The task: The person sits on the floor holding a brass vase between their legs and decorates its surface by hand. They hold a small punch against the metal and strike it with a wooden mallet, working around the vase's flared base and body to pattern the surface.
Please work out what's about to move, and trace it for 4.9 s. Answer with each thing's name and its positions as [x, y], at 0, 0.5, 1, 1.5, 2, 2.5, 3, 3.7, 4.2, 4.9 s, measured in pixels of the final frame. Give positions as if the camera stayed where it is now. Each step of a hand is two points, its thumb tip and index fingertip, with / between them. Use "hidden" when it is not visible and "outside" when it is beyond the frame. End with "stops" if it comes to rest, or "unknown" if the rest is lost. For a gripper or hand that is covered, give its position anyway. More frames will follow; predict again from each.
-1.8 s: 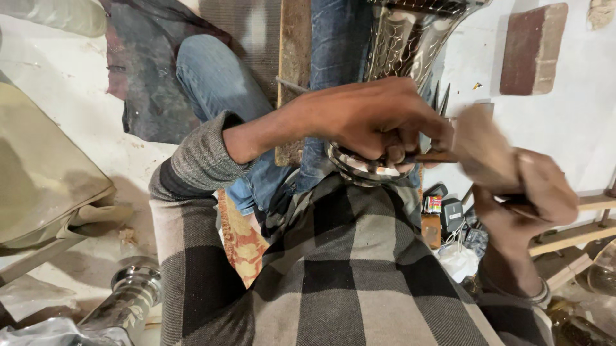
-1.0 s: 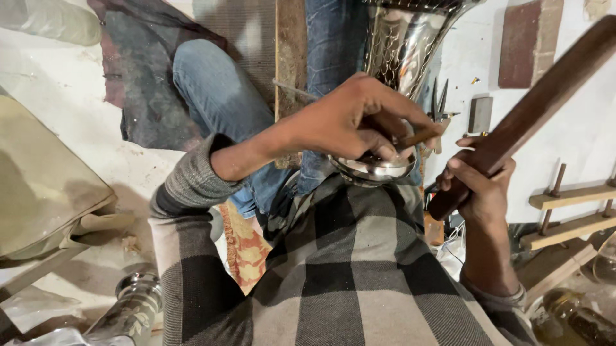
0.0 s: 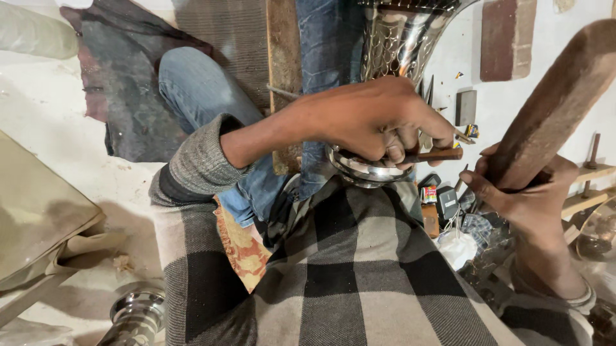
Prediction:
small metal punch: [432, 156] [417, 165] [424, 161] [425, 142] [413, 165] [416, 150] [413, 144] [404, 156] [395, 141] [361, 152]
wooden mallet stick: [553, 111] [478, 169] [489, 159] [488, 122] [569, 192] [574, 125] [562, 108] [571, 157] [476, 124] [463, 163]
left hand: [391, 151]/[443, 151] [384, 145]/[427, 162] [382, 146]/[433, 149] [387, 150]/[430, 138] [376, 143]/[423, 161] [386, 154]/[417, 144] [371, 147]/[420, 139] [366, 146]/[419, 145] [364, 150]/[399, 129] [353, 144]/[390, 160]
right hand: [471, 177]/[485, 163] [488, 189]/[502, 172] [488, 182]/[496, 168] [480, 168]/[485, 160] [494, 179]/[513, 166] [496, 174]/[503, 161] [491, 168]/[496, 162] [508, 178]/[506, 165] [501, 171]/[503, 163] [513, 182]/[520, 167]

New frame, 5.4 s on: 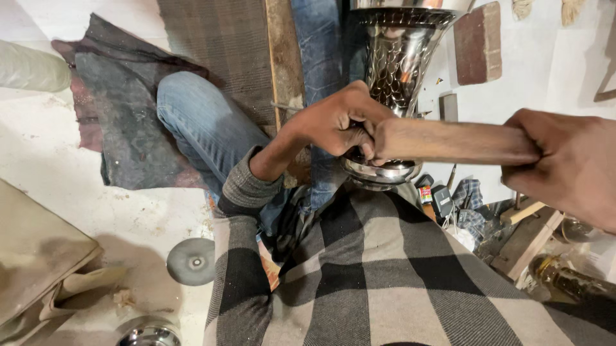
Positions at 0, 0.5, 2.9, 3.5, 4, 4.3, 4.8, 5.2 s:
shiny engraved metal vase: [398, 58] [398, 58] [437, 59] [415, 48] stops
small metal punch: [381, 152] [386, 147] hidden [437, 125] [442, 130] [449, 136] [454, 134] [442, 146]
wooden mallet stick: [460, 142] [497, 134] [459, 162] [440, 132] [413, 136] [439, 136] [434, 147] [448, 166]
left hand: [371, 140]/[402, 145] [369, 136]/[399, 146] [492, 65]/[525, 56] [418, 145]/[445, 118] [421, 142]/[449, 122] [427, 140]/[455, 131] [426, 139]/[460, 134] [412, 140]/[452, 140]
right hand: [495, 166]/[499, 150] [508, 164]/[506, 137] [422, 155]/[434, 139] [408, 161]/[412, 151] [406, 172]/[416, 167] [428, 186]/[431, 180] [440, 185]/[441, 176] [430, 180]/[437, 178]

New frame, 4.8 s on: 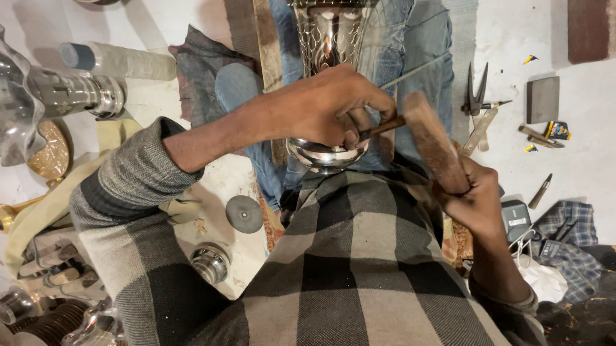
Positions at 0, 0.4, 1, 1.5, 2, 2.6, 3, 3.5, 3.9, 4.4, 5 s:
small metal punch: [381, 128] [378, 140] [376, 139] [373, 138] [371, 143] [367, 132] [362, 145] [360, 138] [352, 132] [348, 147] [346, 129]
wooden mallet stick: [436, 144] [455, 170] [498, 137] [460, 137] [460, 162] [455, 134] [460, 152] [519, 122] [457, 110] [510, 158] [498, 114]
left hand: [348, 131]/[388, 129] [345, 131]/[388, 134] [343, 131]/[381, 134] [341, 131]/[382, 137] [337, 132]/[383, 139] [337, 127]/[382, 120] [337, 132]/[374, 147] [332, 130]/[371, 136] [324, 133]/[368, 124] [325, 139]/[351, 151] [317, 133]/[358, 125]
right hand: [437, 190]/[437, 179] [429, 182]/[435, 182] [432, 185]/[442, 188] [434, 181]/[441, 179] [438, 175]/[446, 180] [444, 172]/[459, 182] [446, 169]/[450, 162] [437, 165]/[447, 157] [433, 153]/[443, 166] [438, 164]/[449, 154] [424, 148]/[436, 146]

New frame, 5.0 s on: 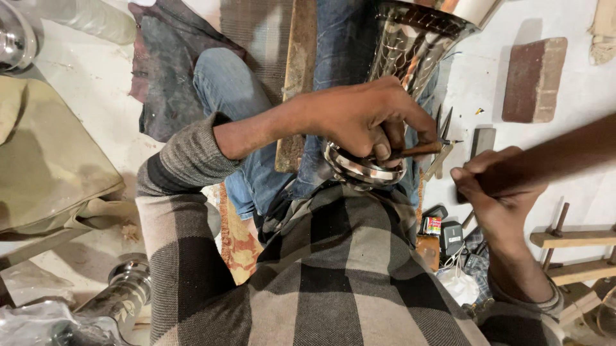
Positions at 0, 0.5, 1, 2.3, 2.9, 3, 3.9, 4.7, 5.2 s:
shiny engraved metal vase: [410, 52] [410, 52] [410, 52] [410, 52] [410, 52] [410, 52] [410, 52] [408, 62] [394, 66]
small metal punch: [415, 151] [404, 166] [401, 164] [398, 161] [405, 152] [400, 152] [395, 153] hidden hidden
wooden mallet stick: [549, 160] [514, 194] [472, 173] [559, 181] [519, 132] [558, 145] [575, 177] [323, 201] [356, 218]
left hand: [377, 149]/[431, 149] [374, 153]/[409, 172] [362, 150]/[409, 167] [369, 151]/[411, 166] [372, 140]/[414, 145] [367, 139]/[412, 150] [365, 140]/[404, 148] unknown
right hand: [467, 177]/[482, 177] [467, 190]/[474, 184] [471, 192]/[479, 183] [472, 191]/[479, 202] [466, 180]/[472, 182] [472, 176]/[479, 182] [491, 190]/[505, 183] [366, 198]/[386, 173] [361, 185]/[399, 162]

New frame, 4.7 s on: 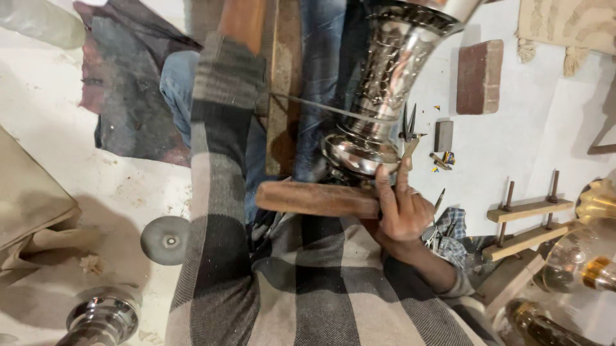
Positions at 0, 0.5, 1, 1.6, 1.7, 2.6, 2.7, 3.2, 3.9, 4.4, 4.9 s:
shiny engraved metal vase: [395, 60] [392, 62] [390, 48] stops
small metal punch: hidden hidden outside [367, 91] [446, 115] [417, 124] [418, 124] [420, 131] [423, 131] [420, 128] [435, 140]
wooden mallet stick: [322, 200] [364, 212] [475, 197] [440, 130] [428, 130] [416, 138] [433, 137] [424, 135] [425, 129] [427, 119] [489, 150]
right hand: [363, 192]/[382, 165] [363, 179]/[403, 152] [400, 160]/[413, 148] [395, 153]/[403, 141] [394, 157]/[405, 141] [397, 170]/[408, 162] [403, 171]/[412, 162] [406, 178]/[414, 167] [406, 180]/[412, 171] [416, 169]/[424, 163] [428, 169]/[444, 165]

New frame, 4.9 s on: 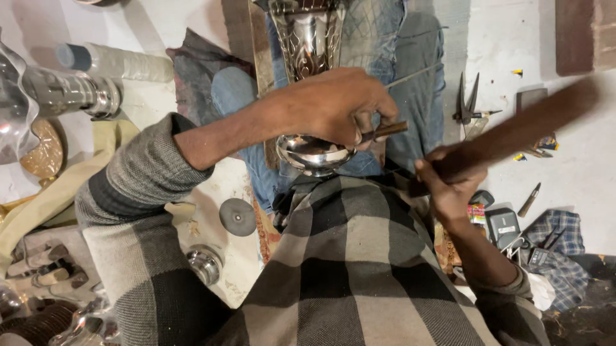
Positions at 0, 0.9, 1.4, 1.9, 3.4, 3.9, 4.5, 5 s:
small metal punch: [383, 132] [378, 126] [375, 133] [376, 137] [364, 145] [363, 137] [352, 147] [349, 132]
wooden mallet stick: [510, 135] [431, 114] [420, 126] [449, 130] [442, 134] [446, 117] [422, 142] [491, 110]
left hand: [362, 142]/[392, 116] [349, 132]/[378, 118] [350, 134]/[381, 125] [352, 140]/[383, 129] [330, 139]/[376, 140] [328, 133]/[371, 131] [333, 141]/[361, 150] [318, 136]/[355, 130]
right hand: [423, 161]/[441, 157] [418, 155]/[445, 167] [415, 163]/[422, 158] [420, 168]/[432, 178] [409, 165]/[421, 163] [415, 161]/[421, 160] [414, 171]/[423, 165] [420, 153]/[437, 171]

